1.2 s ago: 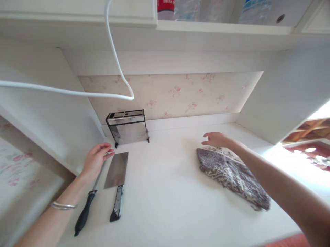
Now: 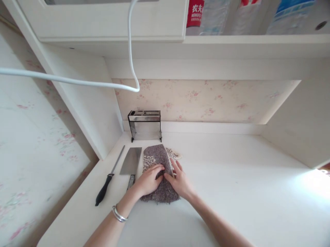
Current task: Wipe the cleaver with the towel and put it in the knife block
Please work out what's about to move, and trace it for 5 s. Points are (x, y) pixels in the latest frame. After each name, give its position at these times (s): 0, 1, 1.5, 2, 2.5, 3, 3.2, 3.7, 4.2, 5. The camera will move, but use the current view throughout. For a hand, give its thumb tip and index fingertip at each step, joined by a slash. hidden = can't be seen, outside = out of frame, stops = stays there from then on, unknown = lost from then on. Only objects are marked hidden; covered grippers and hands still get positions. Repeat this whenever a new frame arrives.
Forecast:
gray-brown patterned towel: (160, 172) (157, 172) (157, 171) (156, 170) (155, 170) stops
left hand: (162, 175)/(166, 169) (172, 183)/(169, 189) stops
right hand: (167, 175)/(170, 159) (174, 184)/(177, 195) (174, 185)/(177, 194) stops

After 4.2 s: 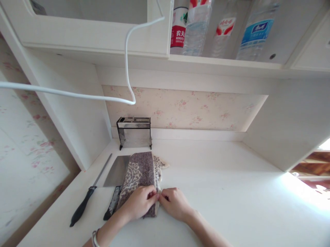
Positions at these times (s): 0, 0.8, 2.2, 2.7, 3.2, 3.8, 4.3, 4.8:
steel knife block with black frame: (135, 132) (135, 132) (136, 131) (153, 127) (175, 132) stops
right hand: (161, 195)/(162, 204) (161, 195)/(163, 204) (145, 132)/(152, 124) (166, 130)/(166, 121) (188, 132)/(187, 124) (187, 136)/(189, 125) (171, 160)/(171, 163) (141, 172)/(143, 171)

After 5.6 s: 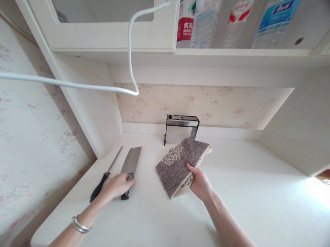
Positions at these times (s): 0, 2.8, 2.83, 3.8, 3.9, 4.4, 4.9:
gray-brown patterned towel: (181, 165) (215, 163) (216, 163) (179, 176) (175, 177) (187, 171) hidden
cleaver with dark handle: (130, 168) (180, 175) (180, 174) (186, 147) (184, 147) (172, 179) (182, 182)
left hand: (133, 180)/(128, 185) (166, 191)/(172, 184) (165, 190)/(171, 183) (168, 183)/(170, 194) (168, 181)/(169, 192) (165, 178)/(169, 190) (167, 182)/(171, 194)

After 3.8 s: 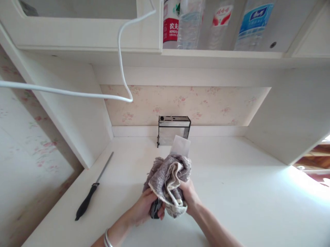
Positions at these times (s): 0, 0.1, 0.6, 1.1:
gray-brown patterned towel: (174, 179) (169, 181) (181, 172) hidden
cleaver with dark handle: (179, 149) (177, 148) (166, 184) (176, 185)

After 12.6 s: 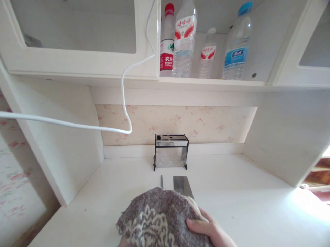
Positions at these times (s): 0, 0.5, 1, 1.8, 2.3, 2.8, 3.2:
gray-brown patterned towel: (162, 220) (264, 204) (256, 232) stops
cleaver with dark handle: (184, 188) (184, 188) (184, 188) (191, 208) (204, 161) (195, 123) (190, 123)
right hand: (191, 221)/(179, 201) (274, 195)/(262, 187) (284, 221)/(302, 209) (213, 238)/(201, 233) (217, 162)/(217, 159) (206, 115)/(207, 118) (198, 115)/(199, 117)

